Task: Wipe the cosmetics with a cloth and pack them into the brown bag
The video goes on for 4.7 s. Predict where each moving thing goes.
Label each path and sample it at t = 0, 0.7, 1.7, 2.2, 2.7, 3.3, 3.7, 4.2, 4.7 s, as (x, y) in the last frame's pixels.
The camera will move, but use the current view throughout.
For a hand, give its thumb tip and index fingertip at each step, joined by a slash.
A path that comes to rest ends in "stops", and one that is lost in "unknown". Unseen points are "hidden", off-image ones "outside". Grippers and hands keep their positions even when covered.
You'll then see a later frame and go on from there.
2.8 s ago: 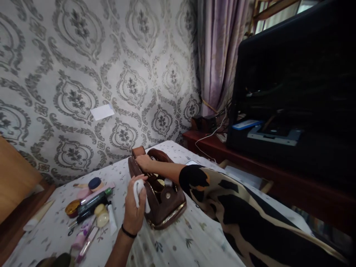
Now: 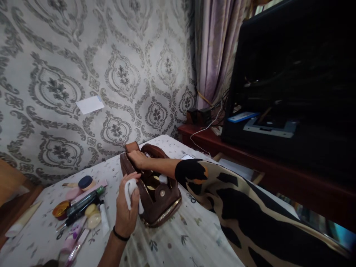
white cloth: (131, 192) (131, 193) (131, 192) (131, 193) (131, 193) (131, 192) (131, 192) (129, 192) (108, 206)
left hand: (135, 187)/(138, 178) (136, 187)/(138, 177) (136, 187)/(138, 177) (136, 187)/(138, 177) (136, 187)/(138, 178) (136, 187)/(138, 178) (136, 187)/(138, 178) (134, 186)/(137, 181) (114, 196)/(119, 194)
right hand: (130, 161)/(127, 160) (130, 162)/(130, 161) (131, 162)/(131, 161) (131, 160)/(129, 160) (136, 155)/(133, 154) (139, 158)/(134, 156) (137, 156)/(134, 156) (137, 142)/(135, 144) (168, 206)/(160, 211)

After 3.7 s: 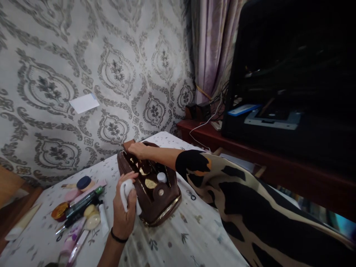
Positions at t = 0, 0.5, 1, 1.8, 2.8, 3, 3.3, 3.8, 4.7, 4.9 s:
white cloth: (128, 193) (126, 193) (104, 208) outside hidden hidden hidden hidden (55, 226) (82, 222)
left hand: (133, 187)/(135, 177) (131, 186)/(134, 181) (110, 197)/(116, 194) (89, 252)/(96, 257) (75, 206)/(77, 197) (83, 203)/(80, 197) (81, 200)/(78, 196) (82, 204)/(81, 198) (64, 221)/(67, 219) (85, 220)/(87, 215)
right hand: (134, 155)/(132, 155) (134, 140)/(132, 142) (164, 208)/(157, 212) (88, 261)/(96, 265) (87, 258)/(95, 264) (87, 258)/(95, 264) (86, 259)/(95, 264) (92, 258)/(95, 265) stops

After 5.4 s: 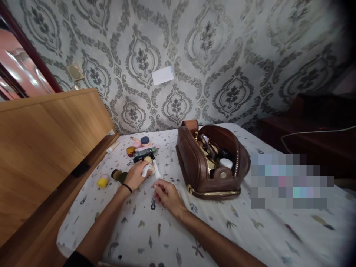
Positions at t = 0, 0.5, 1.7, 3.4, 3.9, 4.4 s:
white cloth: (146, 170) (144, 181) hidden (147, 183) (141, 179) (146, 181)
small jar with yellow lid: (103, 182) (103, 182) hidden (161, 186) (159, 188) (163, 180)
left hand: (151, 171)/(150, 168) (149, 180)/(149, 176) unknown
right hand: (152, 185)/(153, 191) (152, 186)/(154, 193) (151, 187)/(152, 193) (152, 195)/(154, 178) (151, 199)/(152, 183) (168, 171)/(156, 186)

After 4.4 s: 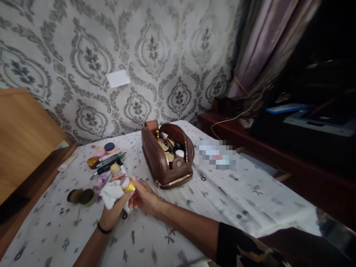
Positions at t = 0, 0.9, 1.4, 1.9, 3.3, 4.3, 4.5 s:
white cloth: (111, 192) (102, 195) hidden hidden (114, 189) (118, 199) (113, 201)
small jar with yellow lid: (128, 185) (124, 194) (123, 195) (125, 197) (125, 195) (128, 202) (126, 206)
left hand: (134, 189)/(129, 182) (115, 189)/(115, 185) unknown
right hand: (133, 174)/(124, 193) (118, 204)/(111, 186) (120, 204)/(120, 190) (120, 205)/(120, 188) (124, 193)/(121, 191) (128, 187)/(115, 197) (124, 194)/(114, 202)

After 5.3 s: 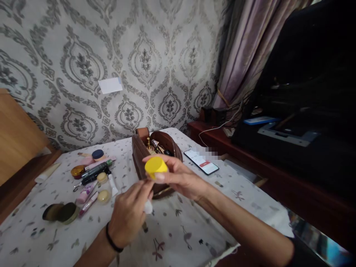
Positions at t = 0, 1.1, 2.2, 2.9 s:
white cloth: (148, 207) (148, 173) (156, 154) (161, 162)
small jar with yellow lid: (156, 168) (164, 158) (163, 157) (163, 165)
left hand: (147, 193)/(156, 181) (155, 165)/(161, 158) (163, 155)/(160, 155) (161, 164)/(157, 162)
right hand: (154, 177)/(145, 162) (158, 162)/(159, 150) (168, 183)/(164, 186) (168, 187)/(163, 196)

